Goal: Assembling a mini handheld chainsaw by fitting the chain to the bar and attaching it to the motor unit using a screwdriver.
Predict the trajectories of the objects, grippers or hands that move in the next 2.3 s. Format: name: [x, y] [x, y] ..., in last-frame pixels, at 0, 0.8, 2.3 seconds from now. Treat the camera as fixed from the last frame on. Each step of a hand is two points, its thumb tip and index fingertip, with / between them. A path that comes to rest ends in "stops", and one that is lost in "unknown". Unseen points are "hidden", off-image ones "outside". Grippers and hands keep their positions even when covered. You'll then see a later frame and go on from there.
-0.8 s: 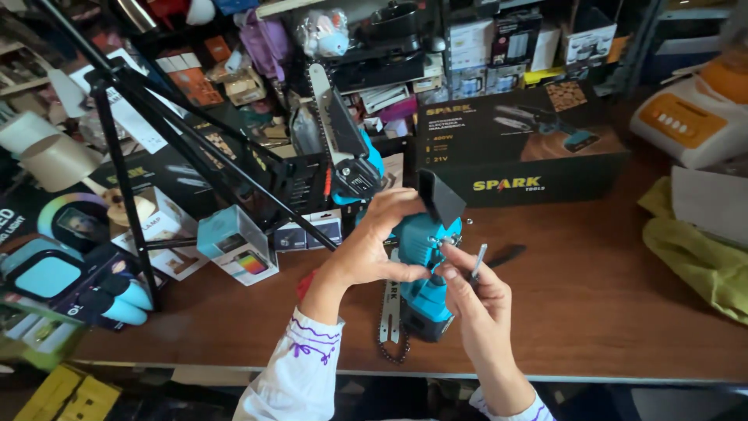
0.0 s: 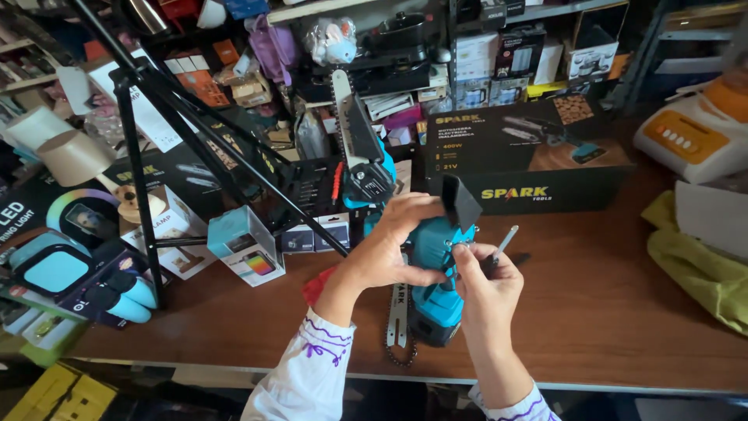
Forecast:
left hand: [442, 281]/[446, 212] [451, 269]/[445, 229] [443, 269]/[438, 229]

